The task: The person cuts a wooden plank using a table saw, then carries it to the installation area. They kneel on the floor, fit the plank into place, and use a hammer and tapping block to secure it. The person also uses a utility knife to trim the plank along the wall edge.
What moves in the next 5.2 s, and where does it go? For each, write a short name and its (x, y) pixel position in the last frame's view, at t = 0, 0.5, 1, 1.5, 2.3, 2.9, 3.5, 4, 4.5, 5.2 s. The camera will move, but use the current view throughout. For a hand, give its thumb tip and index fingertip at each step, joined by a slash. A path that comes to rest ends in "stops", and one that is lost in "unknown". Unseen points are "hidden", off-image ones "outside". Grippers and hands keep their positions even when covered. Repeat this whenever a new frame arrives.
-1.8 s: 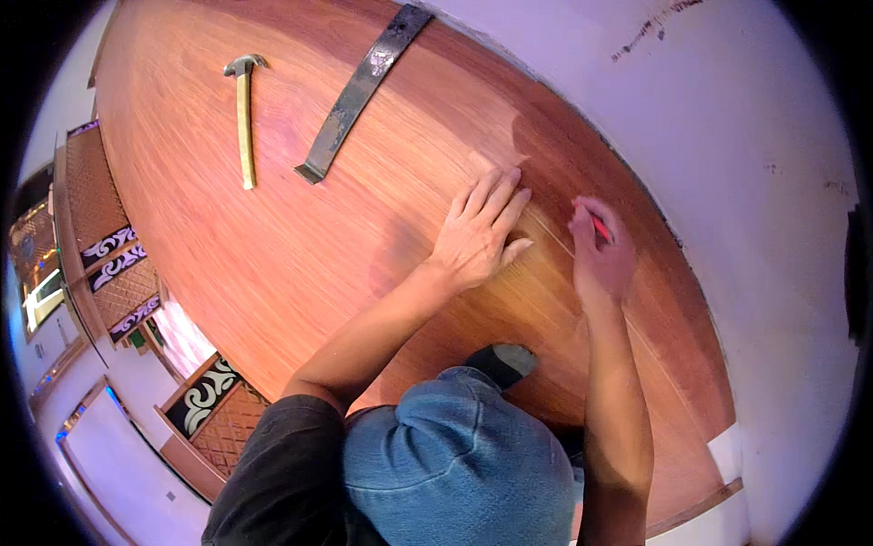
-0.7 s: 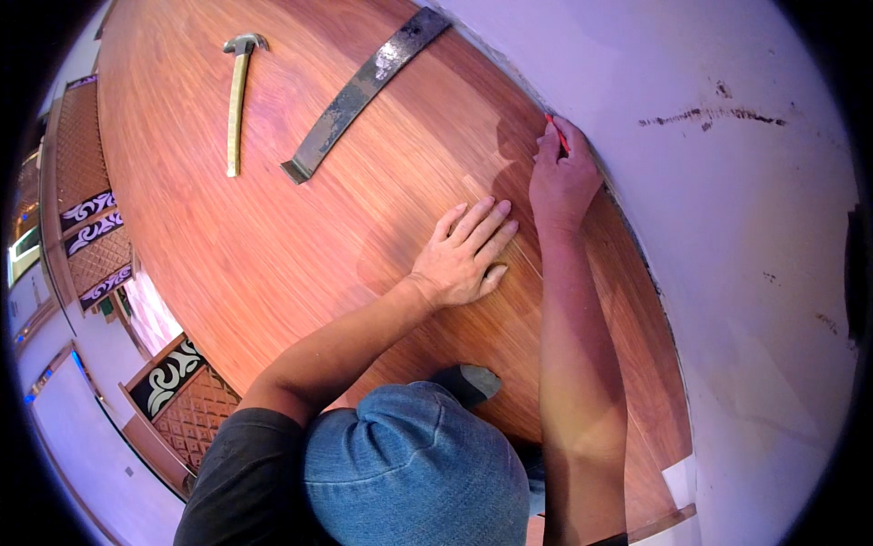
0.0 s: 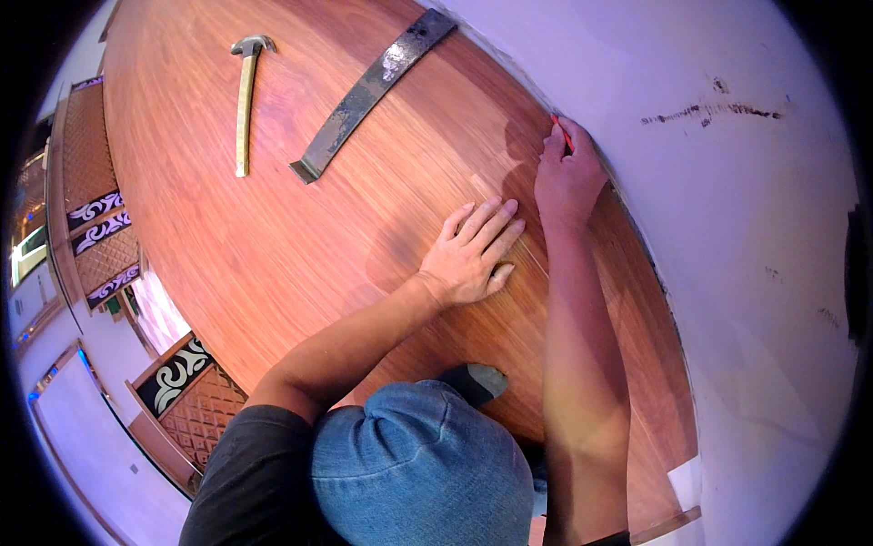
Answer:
red pencil: (563, 134) (570, 143) (589, 172) (603, 201) (622, 245) (632, 271) (648, 312) (649, 317) (653, 328) (655, 336)
left hand: (509, 268)/(519, 222) (509, 267)/(518, 222) (504, 263)/(516, 218) (500, 259)/(513, 214) (499, 256)/(512, 211) (500, 253)/(511, 209) stops
right hand: (557, 129)/(558, 123) (567, 140)/(566, 133) (590, 173)/(590, 166) (605, 205)/(606, 197) (627, 250)/(627, 244) (640, 279)/(640, 272) (656, 318)/(657, 312) (657, 326)/(657, 319) (663, 336)/(662, 328) (666, 347)/(667, 341)

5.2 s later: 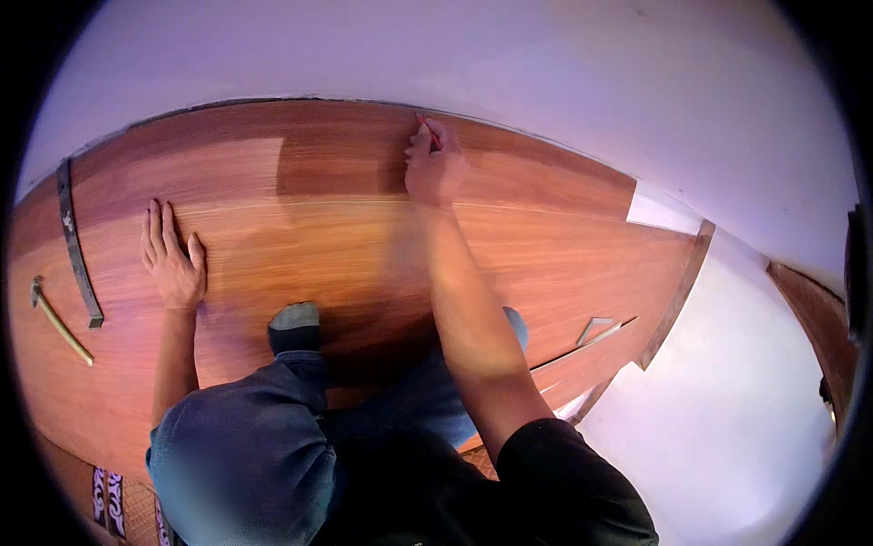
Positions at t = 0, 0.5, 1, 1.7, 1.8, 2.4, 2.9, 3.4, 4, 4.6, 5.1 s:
red pencil: (430, 131) (433, 133) (450, 135) (525, 154) (536, 156) (566, 165) (569, 214) (570, 259) (570, 259) hidden hidden
long wooden floor plank: (385, 150) (385, 150) (385, 150) (385, 150) (385, 150) (385, 150) (385, 150) (384, 112) (476, 91) (294, 137) outside
right hand: (424, 127)/(424, 123) (425, 128)/(424, 126) (446, 132)/(441, 128) (513, 143)/(509, 140) (524, 147)/(520, 145) (558, 156)/(554, 153) (570, 226)/(575, 225) (585, 175)/(571, 168) (653, 204)/(659, 198) (502, 250)/(492, 263) (385, 515)/(406, 508)

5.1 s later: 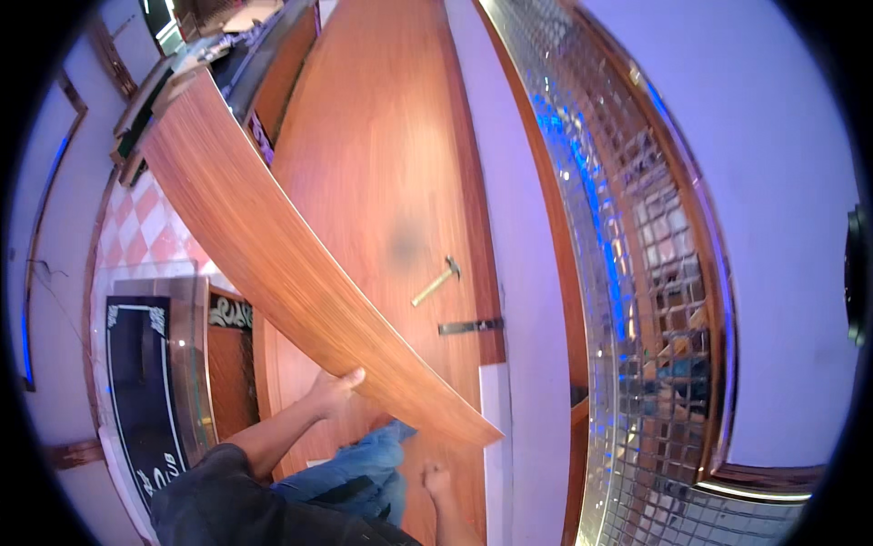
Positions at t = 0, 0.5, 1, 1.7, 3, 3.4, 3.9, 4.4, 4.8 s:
long wooden floor plank: (293, 280) (150, 50) outside outside outside outside outside outside (320, 2)
left hand: (360, 371)/(363, 358) (185, 123)/(189, 131) (218, 16)/(218, 31) (313, 16)/(319, 30) outside outside outside outside outside
right hand: (430, 464)/(423, 471) (443, 413)/(444, 422) (447, 210)/(449, 219) (432, 47)/(436, 53) outside outside outside outside outside

